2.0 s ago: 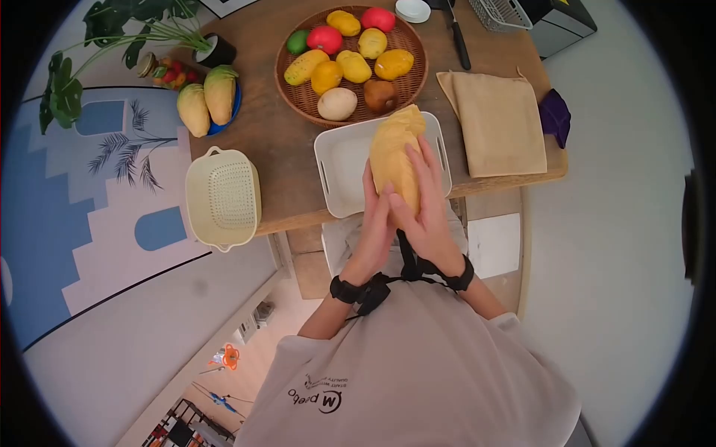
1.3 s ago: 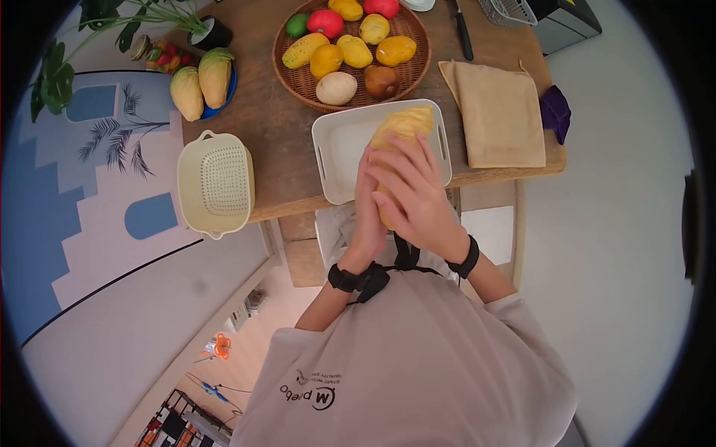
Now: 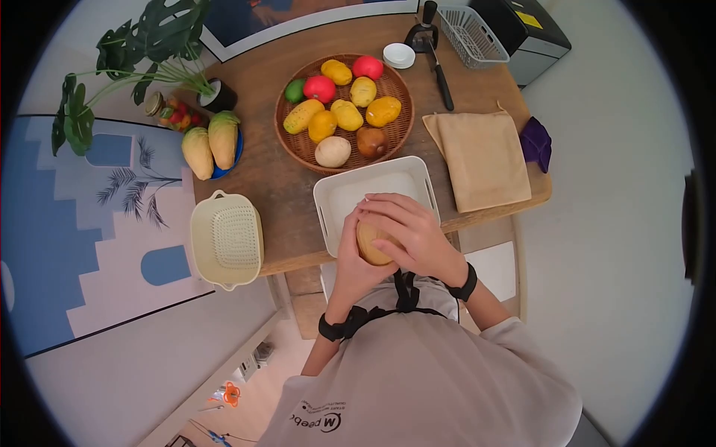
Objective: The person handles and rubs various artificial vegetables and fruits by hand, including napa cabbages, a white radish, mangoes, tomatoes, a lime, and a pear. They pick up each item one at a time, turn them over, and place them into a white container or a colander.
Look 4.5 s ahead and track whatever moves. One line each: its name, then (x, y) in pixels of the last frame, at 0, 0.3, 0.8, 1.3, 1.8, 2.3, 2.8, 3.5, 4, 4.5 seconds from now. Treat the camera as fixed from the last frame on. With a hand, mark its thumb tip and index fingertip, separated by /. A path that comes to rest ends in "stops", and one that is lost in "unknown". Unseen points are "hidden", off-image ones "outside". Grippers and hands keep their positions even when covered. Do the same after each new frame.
pale yellow napa cabbage: (379, 235) (376, 235) (376, 236) (383, 236) (388, 229) (375, 236) (365, 217) (373, 229) (380, 242) (381, 248)
left hand: (402, 256)/(364, 202) (398, 254)/(364, 203) (401, 263)/(356, 203) (405, 267)/(363, 206) (406, 266)/(370, 203) (353, 238)/(361, 218) (337, 225)/(351, 206) (343, 218)/(349, 195) (382, 230)/(357, 195) (378, 242)/(361, 200)
right hand: (379, 232)/(367, 211) (378, 237)/(369, 210) (385, 230)/(371, 200) (393, 231)/(378, 204) (383, 242)/(378, 217) (370, 242)/(365, 209) (359, 266)/(347, 242) (364, 239)/(358, 200) (379, 213)/(371, 193) (386, 219)/(374, 202)

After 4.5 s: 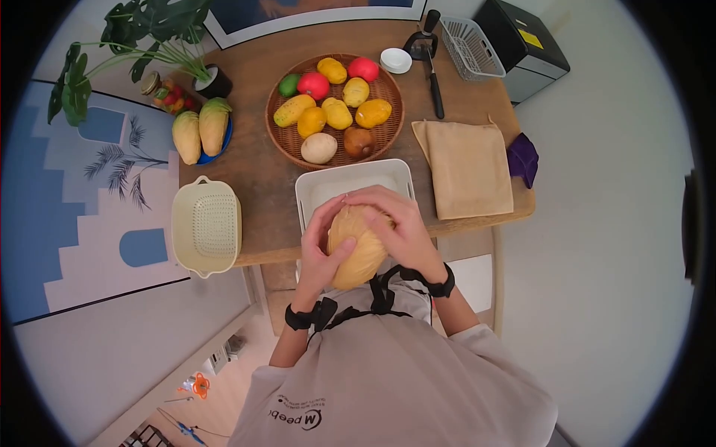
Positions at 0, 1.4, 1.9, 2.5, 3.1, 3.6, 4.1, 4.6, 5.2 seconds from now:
pale yellow napa cabbage: (357, 245) (367, 212) (363, 214) (360, 215) (362, 214) (357, 210) (344, 220) (348, 226) (360, 227)
left hand: (355, 239)/(341, 196) (335, 193)/(344, 171) (327, 184)/(346, 173) (336, 191)/(347, 179) (327, 192)/(342, 180) (324, 195)/(335, 178) (312, 210)/(338, 195) (319, 226)/(339, 209) (330, 228)/(355, 217)
right hand: (365, 216)/(354, 198) (360, 232)/(388, 185) (359, 249)/(373, 195) (368, 249)/(355, 206) (371, 249)/(367, 201) (365, 245)/(365, 198) (336, 251)/(336, 209) (337, 267)/(325, 247) (346, 287)/(336, 275)

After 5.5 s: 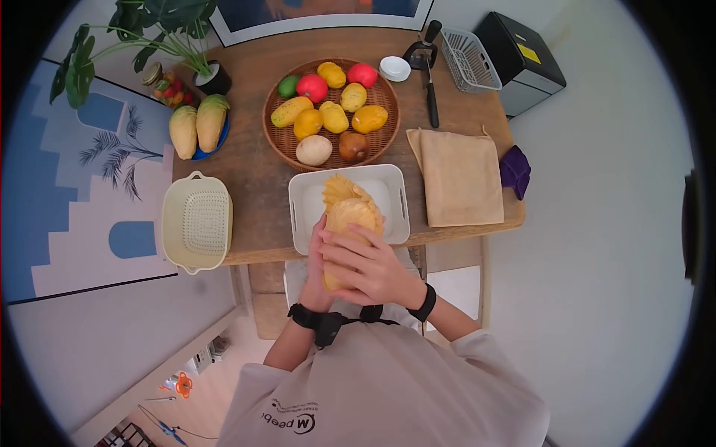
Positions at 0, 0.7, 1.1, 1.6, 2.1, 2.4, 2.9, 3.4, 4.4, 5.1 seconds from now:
pale yellow napa cabbage: (350, 230) (324, 222) (326, 223) (333, 226) (356, 236) (331, 222) (319, 234) (334, 229) (326, 234) (316, 229)
left hand: (320, 218)/(353, 208) (296, 235)/(314, 212) (297, 235)/(312, 215) (303, 218)/(333, 205) (325, 217)/(354, 206) (299, 213)/(328, 202) (289, 225)/(316, 211) (300, 222)/(326, 211) (294, 222)/(334, 203) (286, 219)/(319, 201)
right hand: (338, 288)/(328, 267) (315, 292)/(296, 271) (315, 280)/(295, 260) (345, 250)/(347, 209) (367, 227)/(384, 177) (321, 280)/(319, 241) (311, 262)/(298, 226) (321, 269)/(313, 231) (331, 284)/(327, 240) (330, 263)/(333, 216)

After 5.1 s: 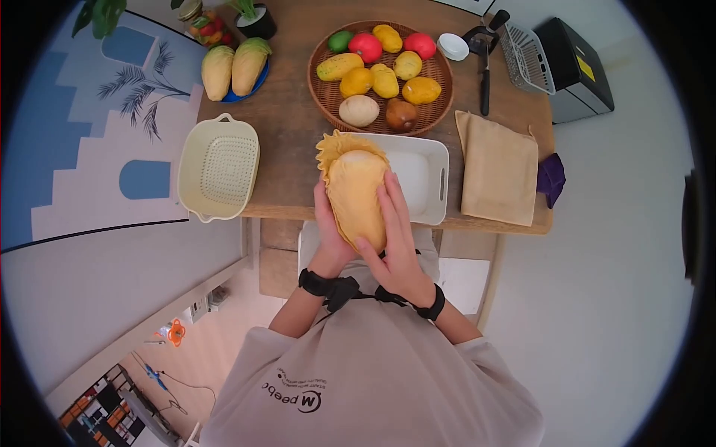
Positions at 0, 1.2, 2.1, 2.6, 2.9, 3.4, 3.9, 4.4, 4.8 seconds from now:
pale yellow napa cabbage: (356, 194) (378, 177) (398, 209) (389, 213) (392, 211) (393, 214) (416, 179) (425, 191) (425, 186)
left hand: (322, 178)/(361, 165) (343, 169)/(365, 155) (383, 166)/(402, 166) (369, 156)/(400, 162) (379, 166)/(399, 166) (378, 165)/(400, 162) (363, 163)/(385, 148) (397, 182)/(390, 145) (389, 196)/(389, 155)
right hand: (365, 234)/(381, 185) (371, 216)/(405, 165) (391, 238)/(407, 186) (380, 244)/(404, 182) (382, 238)/(408, 182) (387, 234)/(411, 184) (399, 208)/(433, 165) (444, 205)/(425, 181) (446, 203)/(426, 177)

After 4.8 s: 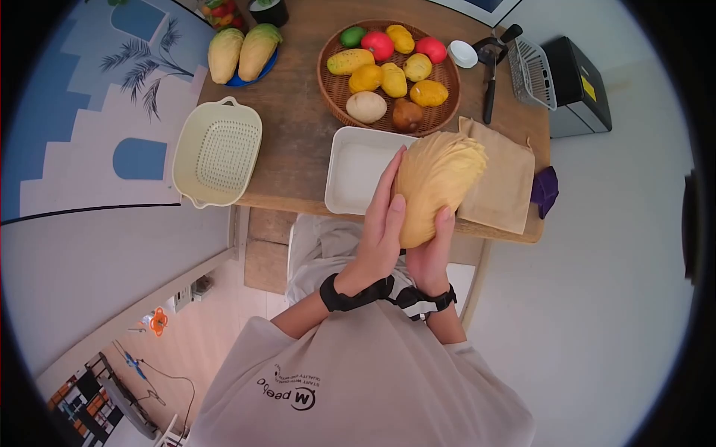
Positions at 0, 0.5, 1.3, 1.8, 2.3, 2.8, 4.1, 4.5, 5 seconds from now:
pale yellow napa cabbage: (434, 187) (432, 194) (431, 197) (425, 200) (425, 197) (407, 206) (410, 211) (422, 198) (423, 198)
left hand: (401, 194)/(401, 153) (395, 177)/(410, 141) (403, 174)/(419, 146) (394, 168)/(421, 151) (387, 163)/(415, 151) (388, 166)/(407, 153) (407, 190)/(422, 166) (407, 190)/(421, 173) (408, 192)/(421, 175)
right hand: (452, 205)/(432, 178) (456, 208)/(432, 181) (431, 223)/(433, 188) (430, 232)/(431, 192) (408, 237)/(435, 181) (394, 243)/(421, 184) (393, 239)/(420, 183) (399, 232)/(429, 176) (404, 228)/(436, 178)

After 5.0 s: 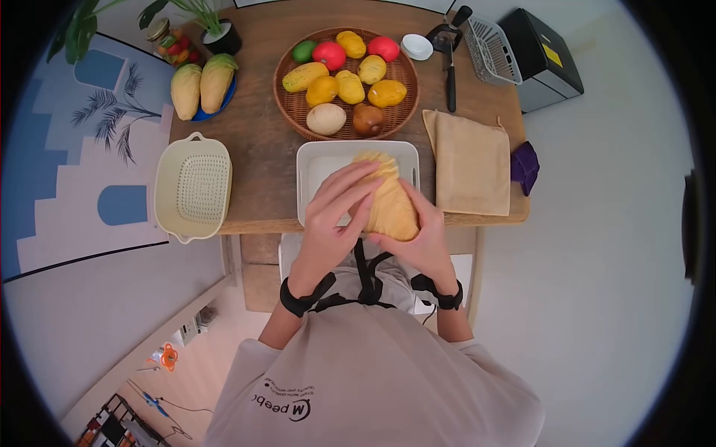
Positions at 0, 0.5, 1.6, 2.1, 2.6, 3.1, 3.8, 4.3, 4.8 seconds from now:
pale yellow napa cabbage: (386, 200) (381, 206) (365, 214) (394, 189) (411, 194) (413, 185) (402, 183) (373, 188) (366, 193)
left hand: (369, 198)/(378, 179) (351, 192)/(363, 167) (320, 189)/(355, 169) (346, 196)/(358, 157) (378, 200)/(379, 154) (374, 201)/(374, 154) (348, 192)/(357, 144) (338, 182)/(343, 150) (330, 188)/(346, 170)
right hand: (374, 232)/(399, 177) (373, 239)/(394, 178) (356, 258)/(381, 190) (383, 226)/(410, 180) (429, 216)/(409, 185) (433, 207)/(414, 176) (393, 222)/(411, 176) (369, 216)/(401, 170) (349, 229)/(355, 183)

